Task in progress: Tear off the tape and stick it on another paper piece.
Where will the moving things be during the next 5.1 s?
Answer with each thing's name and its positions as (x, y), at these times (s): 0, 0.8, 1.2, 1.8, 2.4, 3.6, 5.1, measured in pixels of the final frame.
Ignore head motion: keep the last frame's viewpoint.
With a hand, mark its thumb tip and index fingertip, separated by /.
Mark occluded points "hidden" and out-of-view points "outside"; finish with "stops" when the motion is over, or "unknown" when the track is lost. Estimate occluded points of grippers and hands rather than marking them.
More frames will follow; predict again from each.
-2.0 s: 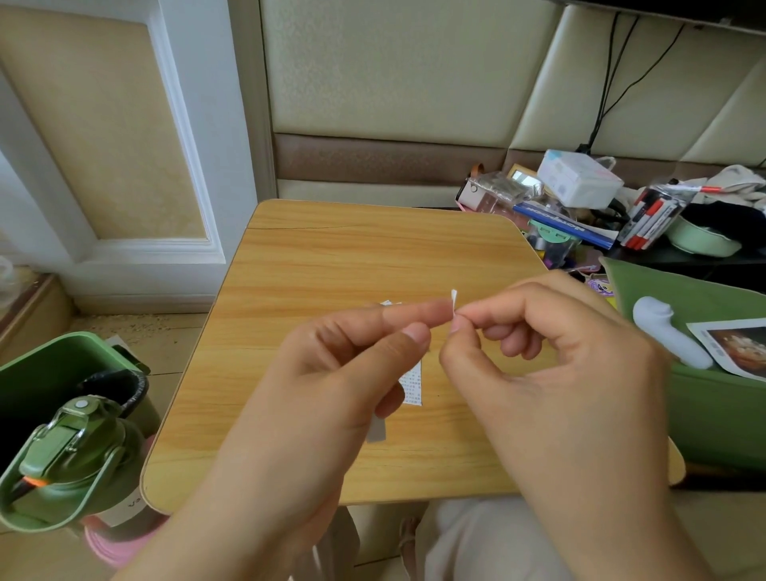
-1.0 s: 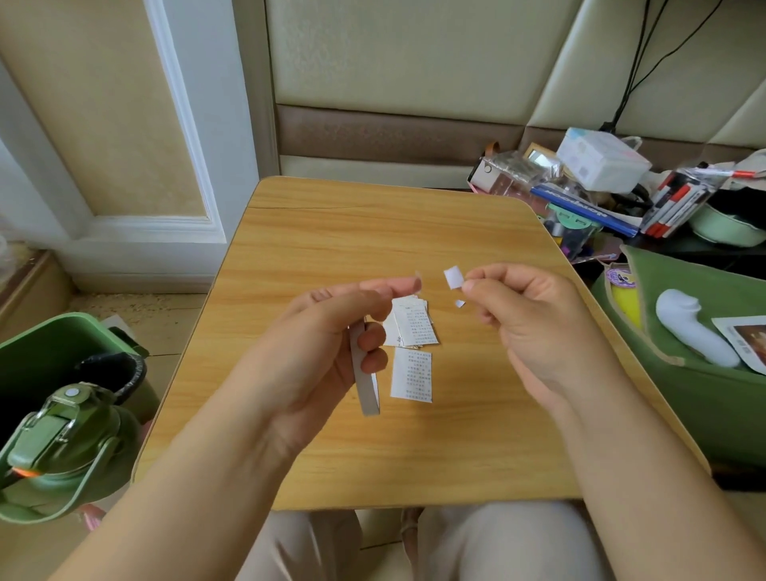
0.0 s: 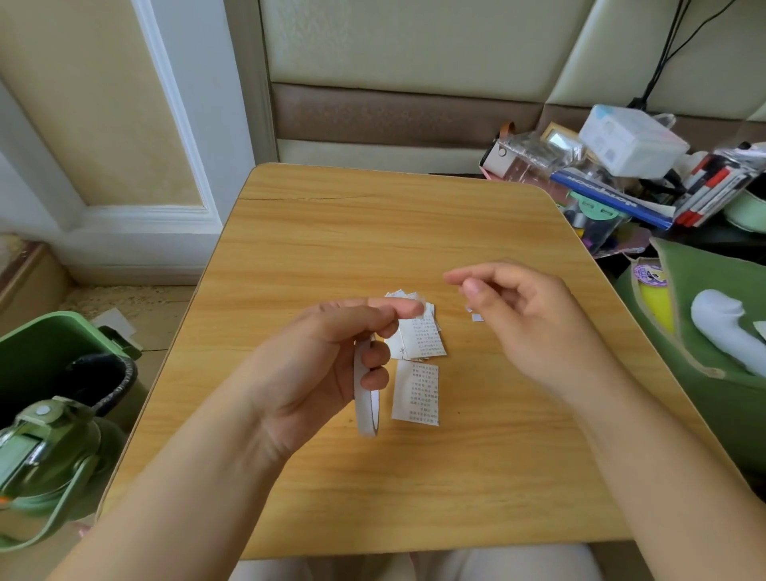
white tape roll: (365, 389) (353, 433) (347, 439) (347, 433) (323, 364) (312, 360) (303, 366)
small clear adhesive tape piece: (416, 308) (448, 340) (460, 354) (461, 365) (443, 362) (417, 400) (423, 403)
left hand: (400, 325)/(431, 323) (421, 356)/(456, 363) (415, 340)/(454, 367) (439, 335)/(442, 349) (405, 440)/(414, 421) (394, 424)/(406, 405) (393, 428)/(411, 408)
right hand: (457, 278)/(441, 277) (454, 341)/(447, 350) (464, 362)/(453, 359) (498, 318)/(460, 365) (486, 334)/(440, 368) (451, 374)/(417, 403) (468, 423)/(425, 397)

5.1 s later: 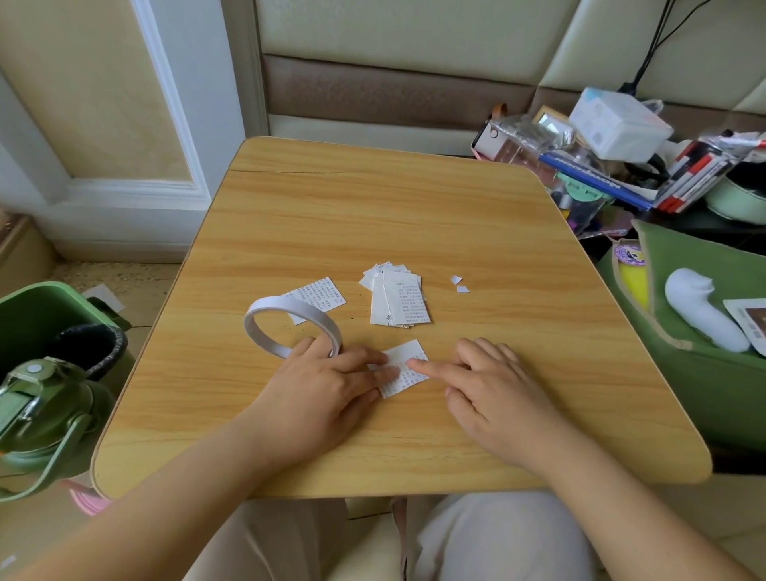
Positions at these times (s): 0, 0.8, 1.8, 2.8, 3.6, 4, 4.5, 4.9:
white tape roll: (292, 328) (286, 329) (280, 339) (282, 336) (275, 330) stops
printed paper piece with blank margin: (407, 301) (407, 301) (407, 301) (417, 348) (400, 366) stops
left hand: (378, 387)/(396, 370) (369, 387)/(388, 367) (364, 390)/(387, 367) (349, 396)/(380, 371) (351, 391)/(370, 379) (351, 390)/(367, 380) (355, 395)/(375, 378) (356, 394)/(374, 375)
right hand: (449, 383)/(409, 361) (429, 382)/(395, 362) (429, 323)/(421, 300) (434, 339)/(439, 345) (415, 350)/(422, 357) stops

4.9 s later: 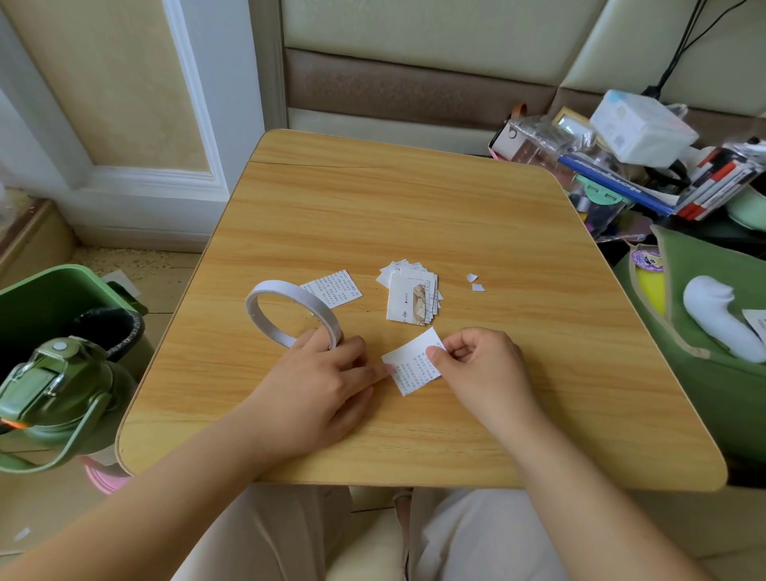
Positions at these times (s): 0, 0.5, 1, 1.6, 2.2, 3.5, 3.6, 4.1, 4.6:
white tape roll: (293, 316) (293, 317) (293, 318) (294, 317) (243, 304) (291, 287) (289, 287) (283, 290) (290, 248)
printed paper piece with blank margin: (414, 362) (415, 362) (414, 364) (412, 356) (441, 325) (516, 250) (517, 250) (528, 253) (517, 251)
left hand: (371, 385)/(389, 368) (372, 385)/(390, 369) (370, 382)/(389, 369) (372, 379)/(388, 372) (363, 340)/(378, 330) (450, 266)/(464, 299) (450, 263)/(465, 303) (454, 264)/(477, 310) (471, 225)/(473, 258)
right hand: (429, 347)/(434, 352) (427, 347)/(433, 351) (438, 350)/(441, 358) (419, 343)/(420, 345) (454, 322)/(450, 335) (554, 262)/(550, 282) (523, 259)/(550, 285) (546, 267)/(552, 290) (523, 259)/(548, 271)

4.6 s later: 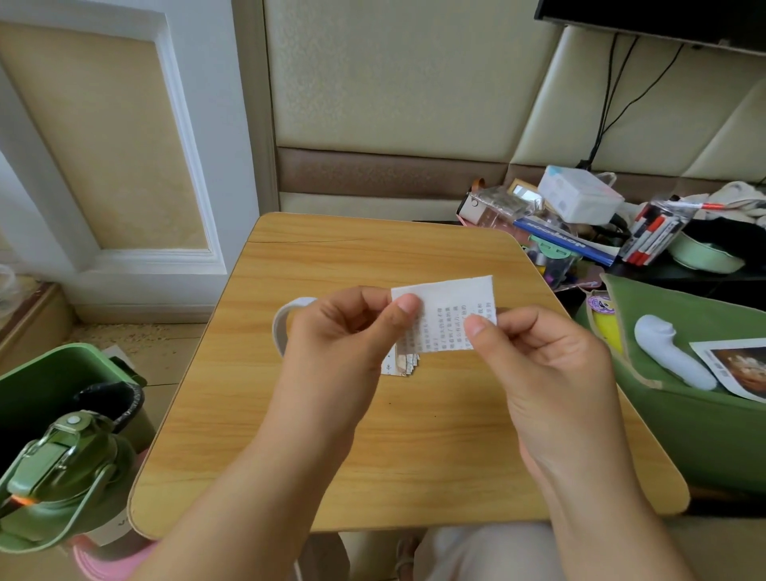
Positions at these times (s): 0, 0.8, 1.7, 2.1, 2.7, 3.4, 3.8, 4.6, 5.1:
white tape roll: (288, 322) (290, 336) (301, 323) (301, 329) (297, 315) (293, 318) (290, 343) (282, 335) (266, 336)
printed paper piece with blank margin: (444, 315) (441, 323) (429, 330) (428, 332) (434, 331) (424, 348) (431, 328) (432, 325) (423, 318)
left hand: (417, 296)/(421, 320) (412, 302)/(419, 335) (449, 317)/(444, 339) (447, 317)/(450, 341) (436, 305)/(442, 329) (434, 312)/(436, 328) (418, 302)/(420, 314) (414, 305)/(404, 321) (403, 298)/(391, 317)
right hand: (453, 319)/(469, 327) (470, 321)/(482, 331) (449, 315)/(469, 323) (455, 311)/(464, 320) (441, 313)/(456, 302) (436, 338)/(443, 330) (473, 317)/(466, 324) (473, 292)/(474, 302) (443, 318)/(445, 352)

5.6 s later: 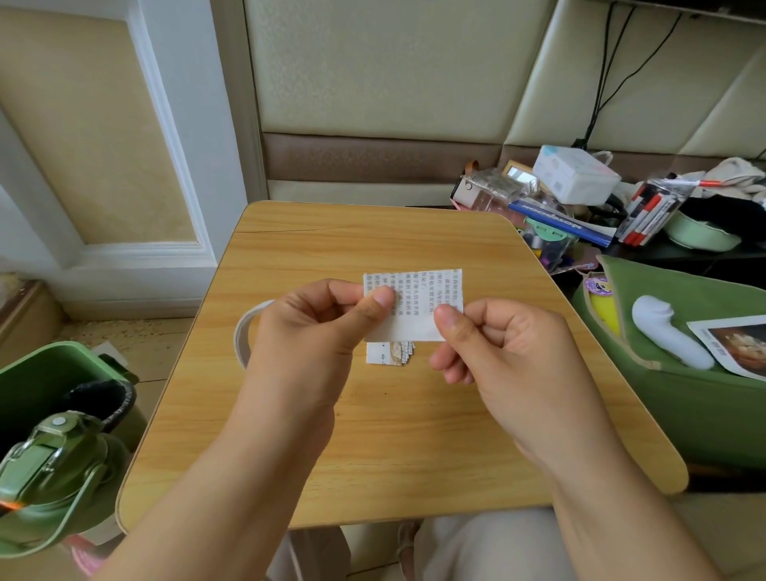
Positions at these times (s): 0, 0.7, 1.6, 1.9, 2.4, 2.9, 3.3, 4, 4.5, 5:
white tape roll: (247, 331) (244, 332) (261, 325) (256, 328) (249, 328) (248, 331) (249, 333) (242, 379) (267, 391) (265, 391)
printed paper piece with blank margin: (413, 305) (412, 308) (430, 300) (430, 306) (410, 298) (414, 301) (414, 305) (384, 403) stops
left hand: (394, 286)/(381, 303) (396, 288)/(378, 306) (418, 299)/(424, 326) (412, 304)/(414, 336) (400, 297)/(388, 338) (393, 296)/(390, 336) (395, 303)/(388, 340) (357, 396)/(347, 385) (352, 424)/(361, 416) (350, 422)/(363, 413)
right hand: (437, 304)/(437, 349) (438, 302)/(441, 352) (435, 291)/(430, 299) (423, 301)/(419, 299) (500, 261)/(449, 297) (425, 306)/(430, 325) (423, 302)/(420, 318) (394, 391)/(422, 411) (373, 399)/(377, 407) (391, 390)/(393, 397)

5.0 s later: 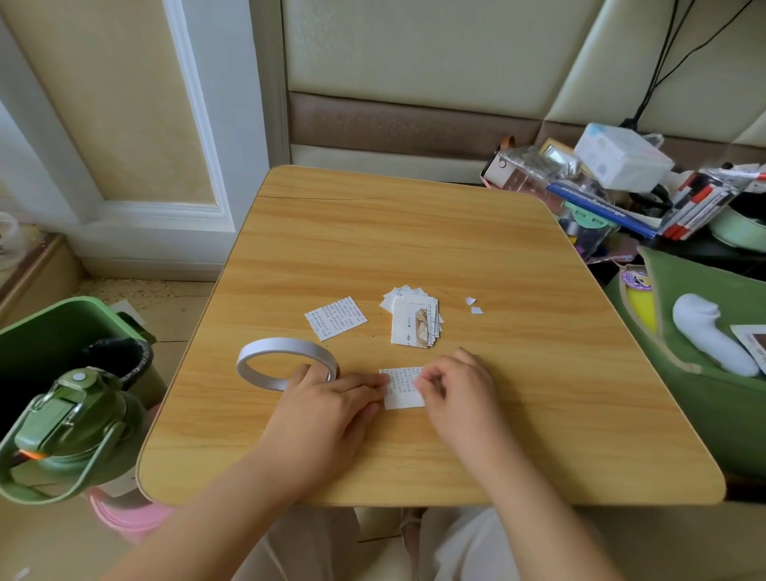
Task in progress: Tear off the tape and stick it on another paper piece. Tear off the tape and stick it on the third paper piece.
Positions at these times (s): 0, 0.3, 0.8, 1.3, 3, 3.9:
white tape roll: (287, 364) (287, 363) (288, 364) (291, 362) (415, 346) (410, 324)
printed paper piece with blank margin: (405, 387) (395, 388) (397, 388) (406, 387) (232, 267) (232, 267)
left hand: (374, 403)/(386, 394) (373, 403)/(385, 394) (372, 403)/(386, 394) (375, 406)/(384, 398) (413, 379)/(410, 308) (430, 341)/(417, 374)
right hand: (416, 373)/(418, 380) (394, 370)/(395, 377) (396, 375)/(398, 381) (415, 376)/(418, 383) (434, 337)/(418, 316) (430, 345)/(467, 322)

